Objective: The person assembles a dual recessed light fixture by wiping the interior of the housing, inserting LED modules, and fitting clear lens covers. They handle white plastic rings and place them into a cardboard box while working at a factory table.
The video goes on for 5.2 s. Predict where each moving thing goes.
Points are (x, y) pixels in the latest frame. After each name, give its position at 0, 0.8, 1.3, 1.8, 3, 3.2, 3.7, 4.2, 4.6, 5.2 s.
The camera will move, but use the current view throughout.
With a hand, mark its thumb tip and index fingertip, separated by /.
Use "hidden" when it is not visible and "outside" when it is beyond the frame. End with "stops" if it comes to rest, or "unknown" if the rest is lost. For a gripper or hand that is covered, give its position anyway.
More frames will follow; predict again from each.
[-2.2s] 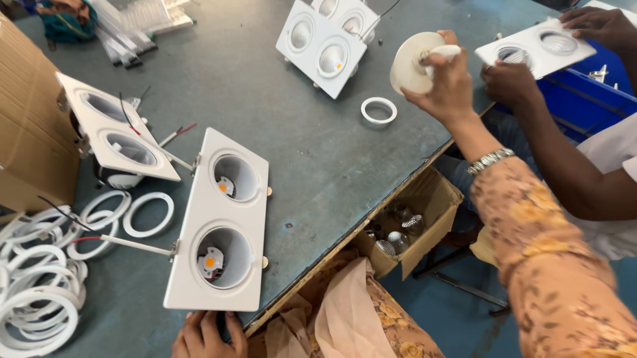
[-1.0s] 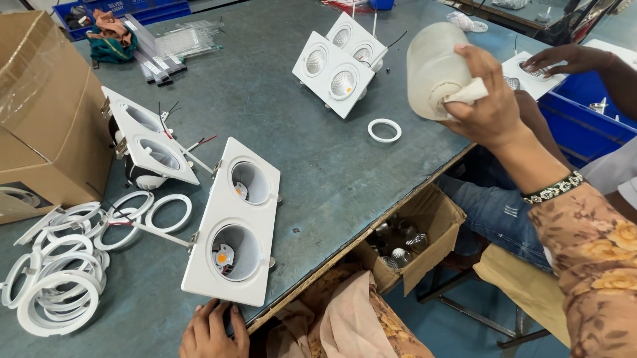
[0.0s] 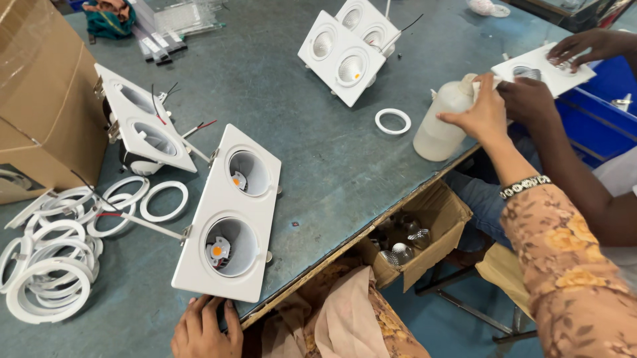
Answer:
translucent plastic bottle: (444, 121) (424, 81) (397, 103) (361, 127) stops
small off-white wiping cloth: (478, 84) hidden hidden hidden (241, 245) (232, 260) (237, 260) (241, 255) (249, 249) (247, 253)
left hand: (227, 302)/(218, 296) (247, 308)/(233, 301) (232, 318)/(219, 313) (218, 319)/(203, 312) (233, 280)/(194, 256) (232, 281)/(192, 257) (238, 283)/(201, 255) (239, 284)/(202, 254) stops
right hand: (440, 114)/(477, 80) (421, 55)/(431, 49) (424, 39)/(435, 45) unknown

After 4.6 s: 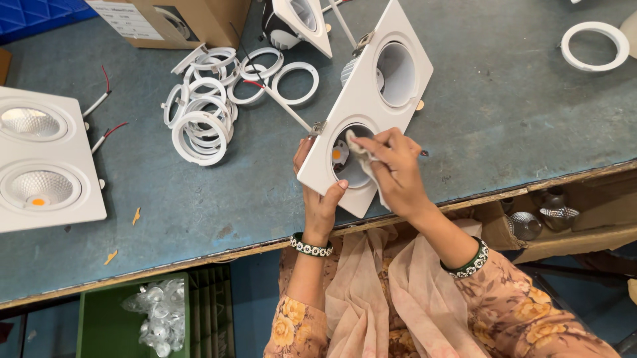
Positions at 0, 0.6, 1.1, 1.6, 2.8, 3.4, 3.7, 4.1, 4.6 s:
small off-white wiping cloth: (364, 157) (360, 159) (356, 159) (421, 103) (410, 110) hidden hidden hidden (415, 123)
white dual light housing with bare LEDs: (368, 109) (370, 112) (369, 113) (364, 150) (367, 137) (364, 136) (368, 134) (366, 136) (364, 138)
left hand: (344, 183)/(317, 145) (342, 184)/(320, 147) (344, 185)/(318, 147) (300, 184)/(287, 151) (306, 183)/(300, 167) (309, 184)/(298, 158) (315, 185)/(302, 162) (313, 187)/(304, 171) (310, 188)/(301, 169)
right hand: (371, 159)/(354, 142) (368, 168)/(345, 162) (364, 173)/(351, 169) (432, 107)/(421, 92) (416, 122)/(397, 111) (412, 122)/(396, 115) (414, 115)/(398, 108) (413, 121)/(398, 111) (421, 117)/(406, 109)

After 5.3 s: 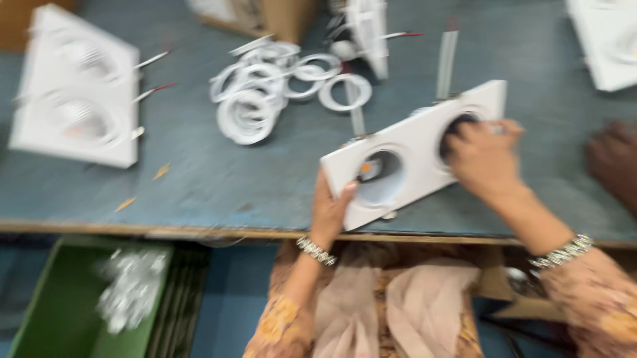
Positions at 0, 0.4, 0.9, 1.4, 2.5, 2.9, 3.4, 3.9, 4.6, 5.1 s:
small off-white wiping cloth: (460, 155) (457, 159) (481, 180) (469, 177) (466, 178) (463, 183) (457, 182) (450, 181) stops
white dual light housing with bare LEDs: (418, 157) (423, 154) (420, 156) (418, 154) (413, 148) (417, 155) (372, 157) (408, 151) (413, 154) (406, 154)
stack of white plastic rings: (248, 109) (248, 109) (248, 109) (257, 95) (291, 27) outside (586, 117) (613, 113) stops
bunch of white plastic rings: (284, 65) (284, 65) (284, 65) (284, 65) (284, 65) (284, 65) (284, 65) (284, 65) (264, 51) (270, 38)
left hand: (357, 180)/(346, 154) (359, 179)/(350, 155) (303, 141)/(288, 123) (298, 114)/(263, 75) (294, 20)/outside (589, 29)/outside (603, 128)/(631, 116) outside (272, 79)/(276, 53) (283, 59)/(269, 27)
right hand: (454, 148)/(451, 144) (461, 146)/(452, 143) (497, 169)/(496, 159) (481, 167)/(478, 157) (481, 169)/(476, 162) (482, 177)/(476, 170) outside (499, 153)/(505, 137) (459, 167)/(455, 160) (457, 166)/(452, 160)

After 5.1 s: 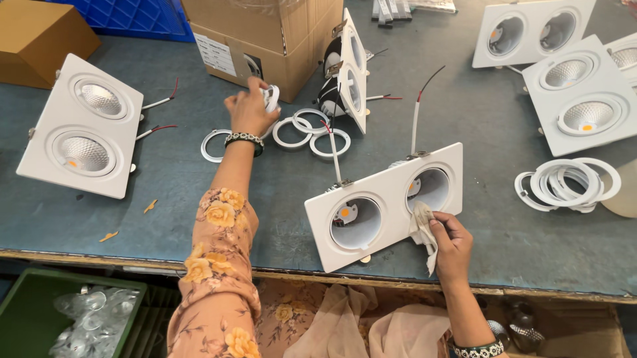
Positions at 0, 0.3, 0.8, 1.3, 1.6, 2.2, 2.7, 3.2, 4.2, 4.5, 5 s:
small off-white wiping cloth: (424, 232) (423, 232) (420, 211) (430, 229) (436, 260) (435, 250) (435, 243) (431, 234) (452, 231) (448, 231) (448, 235)
white dual light housing with bare LEDs: (386, 207) (386, 207) (376, 189) (392, 203) (382, 192) (379, 202) (366, 203) (398, 210) (405, 203) stops
large open cardboard box: (261, 40) (261, 40) (261, 40) (261, 40) (261, 40) (261, 40) (261, 40) (277, 19) (192, 32) (211, 55) (215, 55)
bunch of white plastic rings: (267, 97) (286, 116) (270, 100) (504, 102) (523, 128) (511, 149) stops
left hand: (278, 116)/(267, 89) (303, 137)/(312, 118) (316, 125)/(310, 116) (501, 121)/(491, 91) (542, 123)/(536, 126) (569, 132)/(571, 127) (513, 109)/(529, 97) (303, 19)/outside (284, 130)/(290, 120) (292, 142)/(299, 132) (268, 132)/(250, 99)
right hand: (433, 221)/(428, 215) (433, 221)/(428, 215) (433, 207)/(431, 201) (440, 222)/(437, 215) (437, 224)/(438, 216) (431, 224)/(424, 219) (439, 220)/(434, 216) (442, 223)/(436, 218) (471, 216)/(459, 220) (462, 215)/(457, 219) (457, 215)/(452, 219)

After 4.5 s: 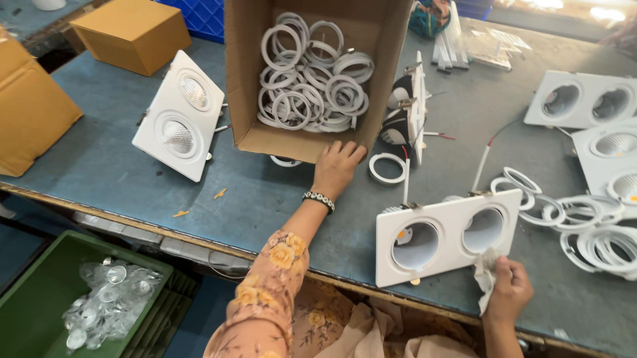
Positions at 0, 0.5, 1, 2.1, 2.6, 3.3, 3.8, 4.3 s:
white dual light housing with bare LEDs: (447, 237) (451, 239) (436, 246) (444, 237) (444, 236) (447, 237) (442, 242) (443, 246)
handful of white plastic rings: hidden hidden (319, 77) (372, 204) (383, 173) (416, 180) stops
handful of white plastic rings: hidden hidden hidden hidden hidden (336, 86) (326, 75) (319, 80)
left hand: (352, 159)/(360, 152) (331, 146)/(322, 114) (312, 120)/(327, 69) (338, 191)/(351, 184) (375, 155)/(379, 152) (369, 128)/(365, 110) (334, 103)/(314, 75) (325, 85)/(317, 77)
right hand: (503, 261)/(496, 264) (500, 260)/(493, 263) (492, 267)/(487, 273) (492, 260)/(486, 265) (493, 259)/(485, 264) (488, 258)/(483, 264) (482, 259)/(478, 265) (482, 261)/(479, 267)

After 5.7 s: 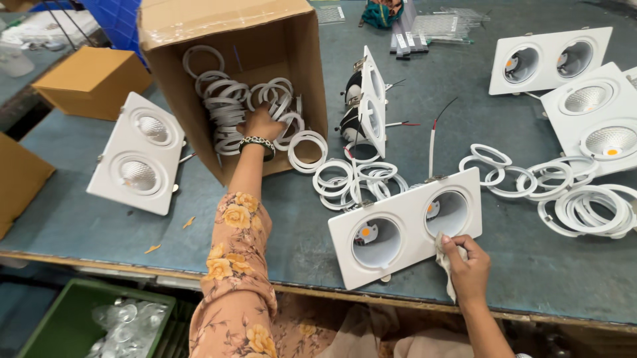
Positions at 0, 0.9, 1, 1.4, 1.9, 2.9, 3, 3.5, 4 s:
handful of white plastic rings: (271, 104) (325, 179) (341, 181) (369, 162) (358, 165) stops
small handful of white plastic rings: hidden hidden hidden hidden (255, 136) (268, 139) (273, 148) (314, 181) (314, 201)
left hand: (283, 127)/(269, 109) (331, 206)/(333, 185) (338, 210)/(345, 192) (368, 184)/(375, 164) (279, 163)/(273, 128) (285, 150)/(277, 129) (292, 162)/(287, 141) (343, 196)/(340, 173) (283, 170)/(272, 150)

